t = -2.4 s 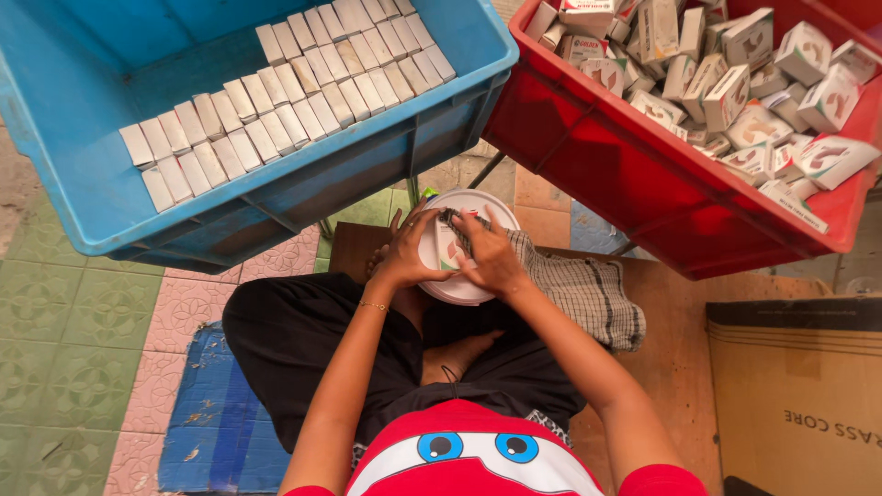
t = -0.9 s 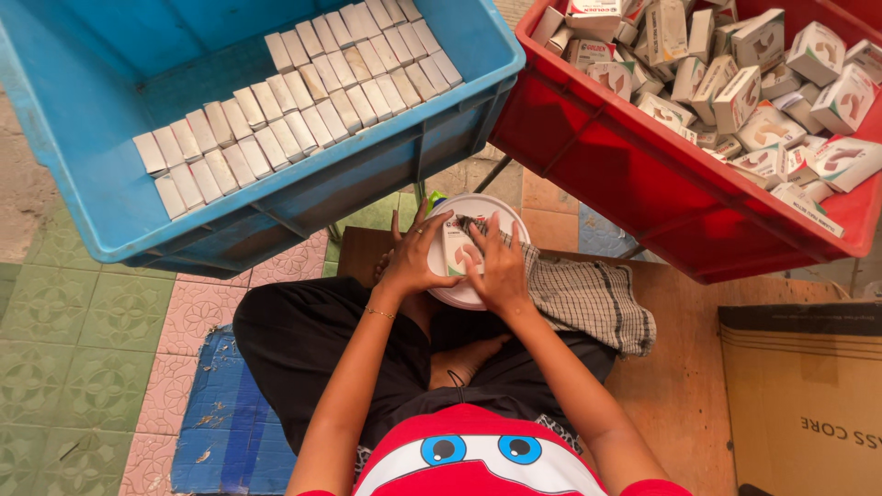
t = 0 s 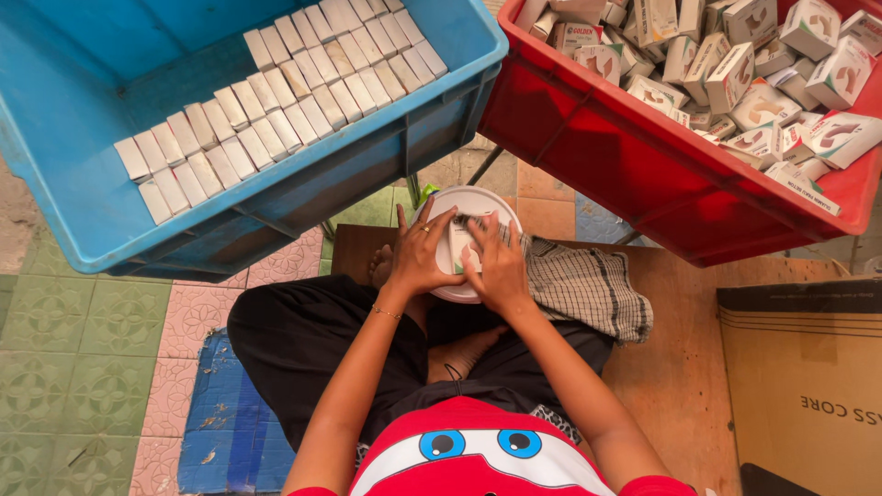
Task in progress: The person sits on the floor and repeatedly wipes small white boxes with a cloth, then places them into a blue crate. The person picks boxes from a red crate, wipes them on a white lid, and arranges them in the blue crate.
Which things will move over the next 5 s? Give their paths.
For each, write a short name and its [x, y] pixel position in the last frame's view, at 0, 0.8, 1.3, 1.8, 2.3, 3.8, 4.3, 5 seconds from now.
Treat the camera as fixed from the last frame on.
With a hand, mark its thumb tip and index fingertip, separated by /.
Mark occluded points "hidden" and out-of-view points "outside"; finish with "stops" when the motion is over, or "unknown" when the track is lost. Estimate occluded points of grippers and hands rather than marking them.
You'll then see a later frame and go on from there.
right hand: [459, 258]/[487, 215] [442, 295]/[453, 248] [469, 250]/[492, 211] [435, 293]/[451, 246] [460, 275]/[476, 235] [434, 308]/[458, 253] [452, 286]/[480, 237] [452, 273]/[472, 228]

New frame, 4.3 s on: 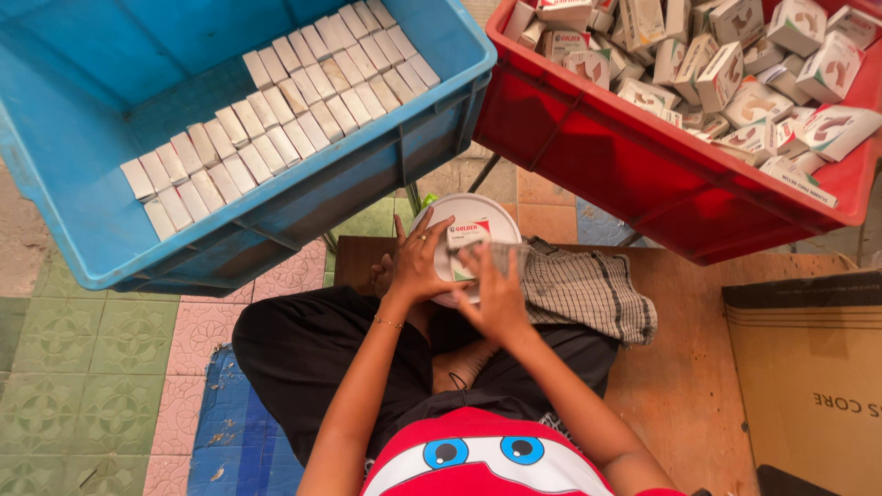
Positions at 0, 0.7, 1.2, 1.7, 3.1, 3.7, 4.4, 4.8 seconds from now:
right hand: [451, 292]/[476, 243] [450, 280]/[469, 234] [443, 321]/[454, 270] [464, 291]/[477, 244] [451, 313]/[470, 260] [457, 281]/[474, 234] [450, 298]/[457, 249] [457, 299]/[458, 266]

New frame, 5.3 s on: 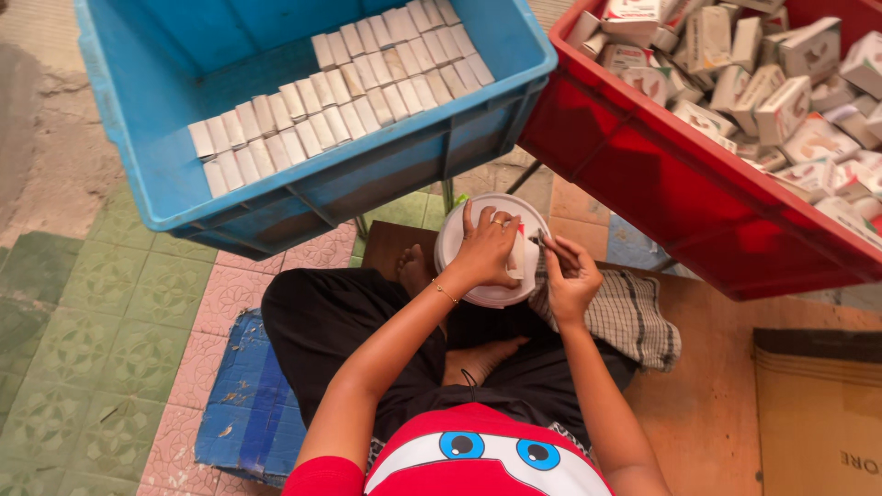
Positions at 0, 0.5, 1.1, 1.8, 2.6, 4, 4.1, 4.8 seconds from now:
small white box with red and green print: [510, 251] [498, 250] [499, 243] [506, 254] [504, 261] [500, 251] [505, 257] [489, 240]
checkered cloth: [615, 311] [616, 305] [607, 299] [610, 303] [604, 297] [599, 296] [609, 301] [602, 296]
left hand: [514, 286]/[517, 219] [497, 285]/[502, 213] [497, 287]/[505, 218] [503, 292]/[511, 224] [502, 300]/[507, 229] [501, 299]/[505, 230] [502, 293]/[509, 222] [482, 278]/[482, 211]
right hand: [546, 250]/[556, 237] [501, 269]/[493, 231] [501, 314]/[489, 256] [510, 296]/[490, 252] [506, 308]/[501, 253] [501, 321]/[490, 272] [515, 290]/[509, 238] [477, 274]/[480, 236]

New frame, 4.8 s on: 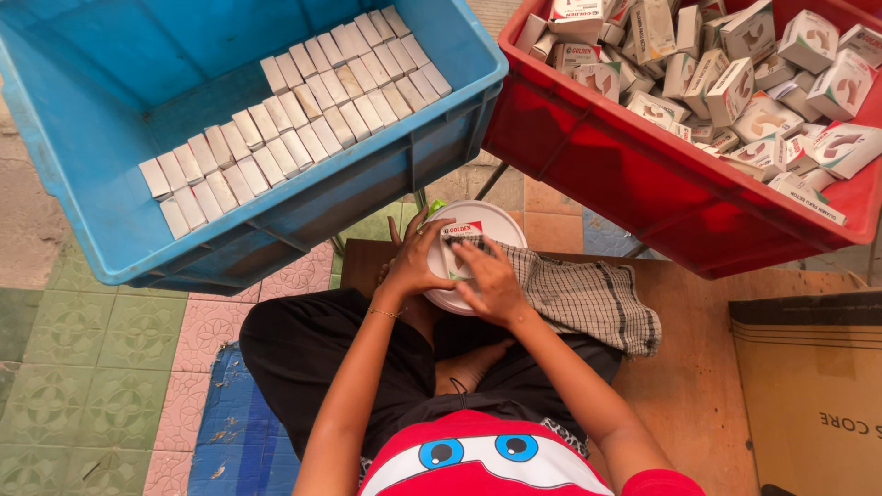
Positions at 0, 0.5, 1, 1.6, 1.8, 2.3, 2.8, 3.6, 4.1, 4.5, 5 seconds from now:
small white box with red and green print: [463, 249] [463, 246] [460, 248] [462, 250] [460, 256] [461, 254] [459, 249] [462, 256] [479, 254] [469, 263] [471, 267]
checkered cloth: [579, 295] [575, 294] [580, 297] [579, 296] [576, 298] [582, 297] [568, 290] [584, 301] [596, 306] [592, 302] [585, 296]
left hand: [460, 288]/[453, 221] [460, 286]/[456, 222] [462, 285]/[452, 222] [457, 289]/[451, 223] [455, 293]/[451, 227] [458, 291]/[449, 226] [456, 289]/[447, 226] [455, 299]/[448, 226] [484, 290]/[486, 222] [479, 301]/[465, 234] [478, 310]/[473, 235]
right hand: [454, 286]/[453, 247] [445, 305]/[449, 257] [445, 267]/[464, 222] [455, 289]/[467, 247] [450, 308]/[464, 260] [466, 289]/[484, 246] [423, 307]/[438, 249] [466, 292]/[484, 249] [510, 278]/[521, 254] [470, 340]/[479, 267] [481, 347]/[494, 273]

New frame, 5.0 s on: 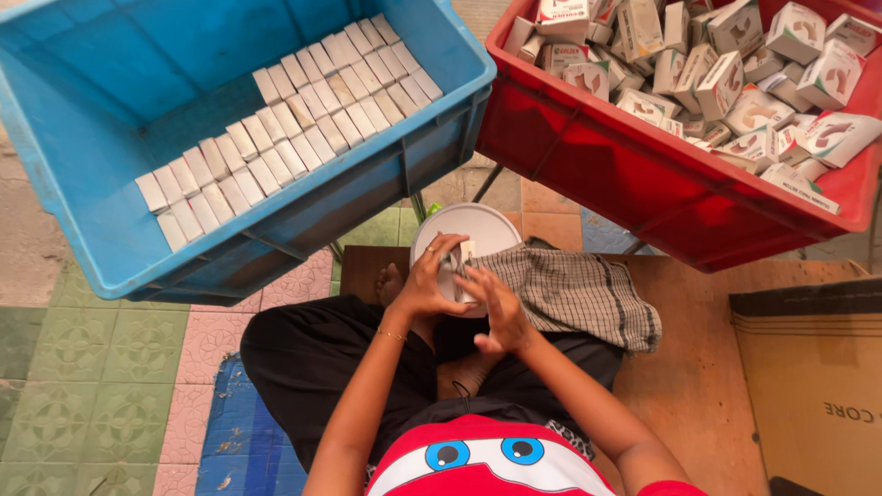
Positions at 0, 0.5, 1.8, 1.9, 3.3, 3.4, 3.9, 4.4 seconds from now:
small white box with red and green print: [466, 269] [465, 276] [463, 276] [465, 276] [456, 256] [463, 248] [454, 264] [451, 260]
left hand: [474, 312]/[467, 237] [469, 313]/[466, 240] [460, 317]/[460, 240] [462, 314]/[459, 239] [458, 282]/[443, 229] [454, 262]/[445, 229] [458, 293]/[443, 233] [459, 298]/[443, 229]
right hand: [477, 348]/[488, 274] [472, 303]/[464, 248] [464, 324]/[448, 270] [465, 317]/[456, 256] [452, 280]/[465, 243] [431, 311]/[442, 267] [444, 280]/[464, 235] [434, 249]/[445, 224]

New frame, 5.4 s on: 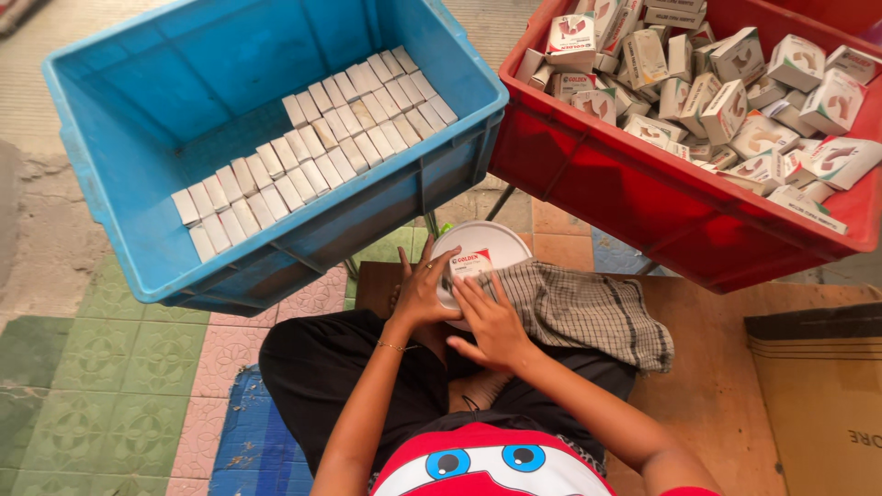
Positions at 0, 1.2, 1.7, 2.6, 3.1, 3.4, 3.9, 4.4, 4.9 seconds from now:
small white box with red and green print: [471, 273] [471, 266] [465, 270] [463, 264] [399, 209] [273, 79] [255, 82] [262, 99] [285, 120]
left hand: [464, 315]/[459, 252] [489, 303]/[443, 255] [468, 297]/[444, 253] [464, 272]/[438, 254] [386, 259]/[363, 206] [242, 99]/[233, 55] [202, 20]/[243, 53] [223, 31]/[255, 74] [268, 62]/[279, 94]
right hand: [443, 342]/[451, 288] [503, 295]/[521, 265] [443, 297]/[458, 251] [466, 268]/[485, 245] [412, 261]/[439, 198] [301, 103]/[336, 52] [248, 57]/[249, 66] [249, 72]/[248, 81] [274, 93]/[296, 112]

